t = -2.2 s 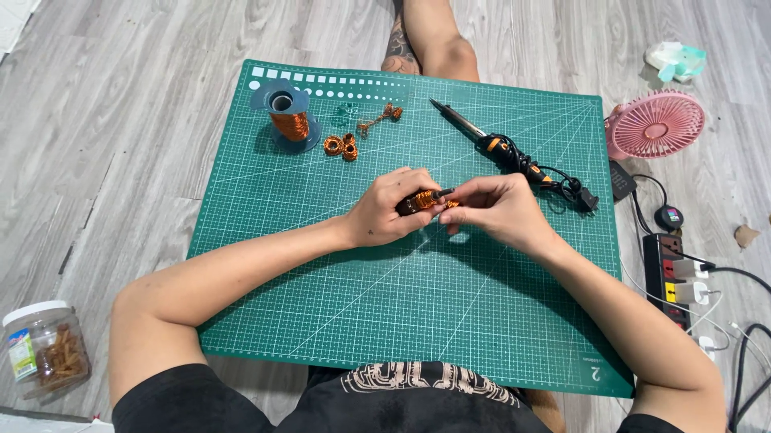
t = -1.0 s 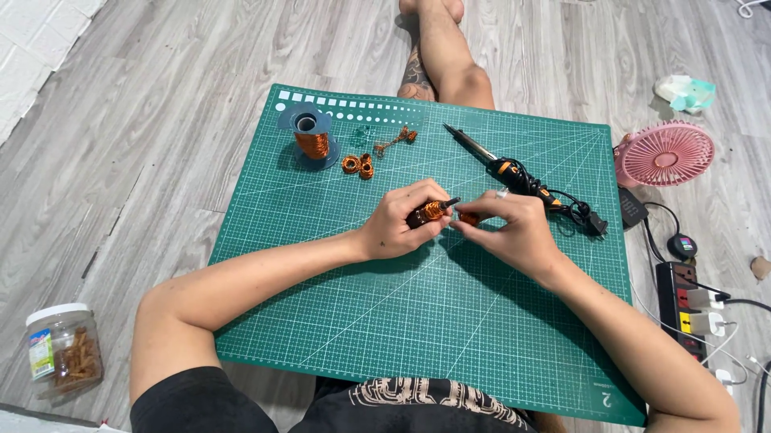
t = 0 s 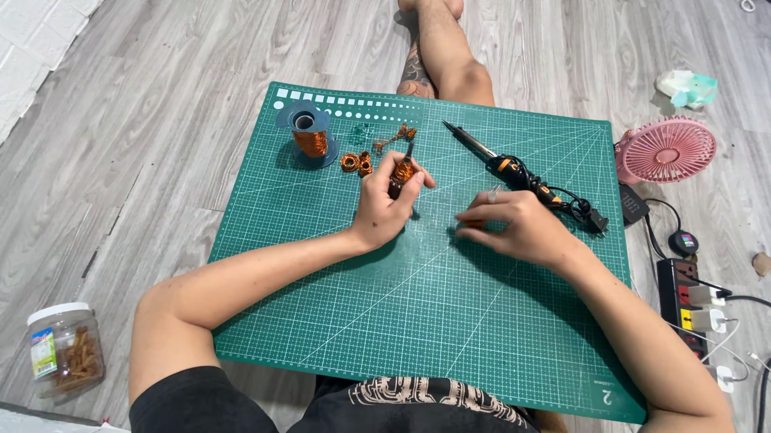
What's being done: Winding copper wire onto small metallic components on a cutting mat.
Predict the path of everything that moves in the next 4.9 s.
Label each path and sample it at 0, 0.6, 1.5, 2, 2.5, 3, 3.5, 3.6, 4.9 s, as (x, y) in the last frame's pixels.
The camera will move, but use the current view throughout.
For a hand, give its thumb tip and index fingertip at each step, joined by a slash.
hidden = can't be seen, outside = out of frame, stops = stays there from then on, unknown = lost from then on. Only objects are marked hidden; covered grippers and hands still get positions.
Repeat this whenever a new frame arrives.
small screwdriver wound with copper wire: (402, 172) (394, 161) (392, 159) stops
small copper wire coil: (473, 223) (505, 179) (495, 180) (496, 185) (496, 179) (497, 178) (491, 183) (487, 187) (489, 234)
left hand: (421, 175)/(416, 174) (413, 164)/(410, 167) (410, 162)/(408, 164) stops
right hand: (464, 231)/(462, 214) (494, 182)/(493, 175) (501, 174)/(491, 169) (502, 175)/(491, 172) (501, 176)/(487, 165) (503, 173)/(494, 163) (498, 183)/(493, 165) (495, 186)/(490, 167) (495, 233)/(492, 224)

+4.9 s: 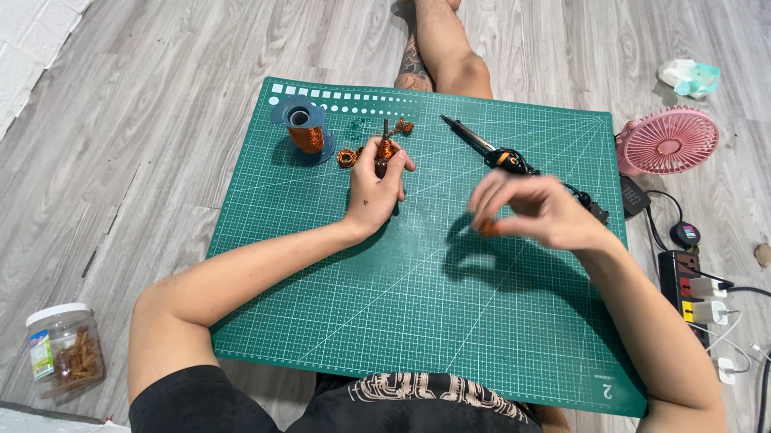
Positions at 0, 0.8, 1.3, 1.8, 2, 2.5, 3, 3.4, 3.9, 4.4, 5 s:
small screwdriver wound with copper wire: (384, 150) (382, 151) (381, 150) (379, 151) (379, 149) (410, 183) (424, 193) (439, 190) (451, 210) (454, 217) (446, 209)
small copper wire coil: (488, 227) (520, 157) (565, 152) (466, 247) (460, 247) (456, 246) (534, 280) hidden hidden hidden hidden
left hand: (403, 153)/(401, 156) (400, 152)/(399, 155) (400, 153)/(398, 156) (398, 153)/(395, 155) (397, 152)/(394, 155) (429, 188)/(421, 182) (442, 203)/(435, 189) (443, 208)/(448, 176) (448, 227)/(453, 200) (454, 233)/(466, 205) (445, 223)/(457, 198)
right hand: (494, 226)/(491, 216) (522, 161)/(525, 140) (566, 159)/(586, 153) (473, 249)/(458, 239) (466, 256)/(452, 248) (472, 239)/(455, 235) (456, 212)/(447, 209) (466, 213)/(454, 202) (477, 201)/(467, 197) (475, 195)/(475, 190) (467, 211)/(462, 203)

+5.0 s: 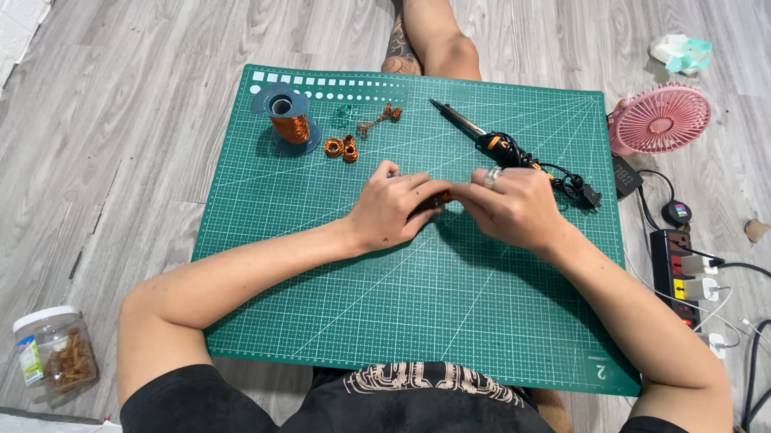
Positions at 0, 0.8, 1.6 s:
small screwdriver wound with copper wire: (440, 197) (434, 182) (447, 199)
left hand: (439, 212)/(451, 186) (438, 200)/(442, 172) (447, 213)/(459, 186)
right hand: (461, 199)/(455, 191) (462, 198)/(456, 190) (467, 181)/(466, 174)

